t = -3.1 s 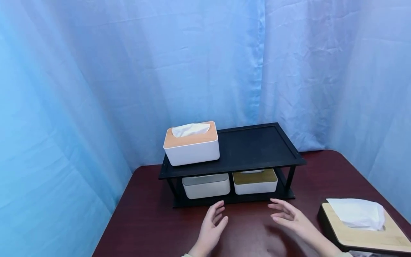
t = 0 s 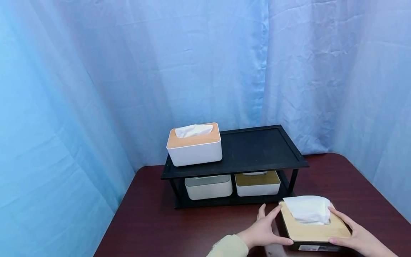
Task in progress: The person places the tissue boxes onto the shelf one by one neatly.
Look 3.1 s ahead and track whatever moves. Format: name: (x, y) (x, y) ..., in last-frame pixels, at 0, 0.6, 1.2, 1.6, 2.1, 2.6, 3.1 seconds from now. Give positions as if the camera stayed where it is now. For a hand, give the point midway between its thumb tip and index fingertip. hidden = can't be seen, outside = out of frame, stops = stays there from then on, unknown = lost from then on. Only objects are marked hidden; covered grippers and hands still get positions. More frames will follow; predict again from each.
black tissue box with wooden lid: (313, 225) (296, 226) (280, 226) (270, 226) (263, 227) (262, 228) hidden
left hand: (289, 220) (282, 222) (267, 226) (256, 227) (250, 229) (249, 229) unknown
right hand: (332, 217) (315, 220) (297, 220) (287, 221) (280, 222) (279, 223) unknown

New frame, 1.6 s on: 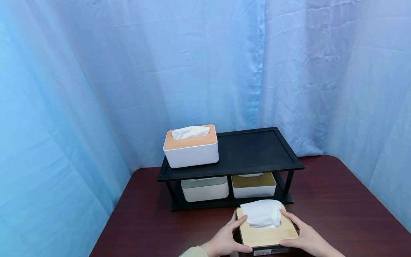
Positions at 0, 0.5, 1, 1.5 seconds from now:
right hand: (283, 222) (276, 223) (275, 225) unknown

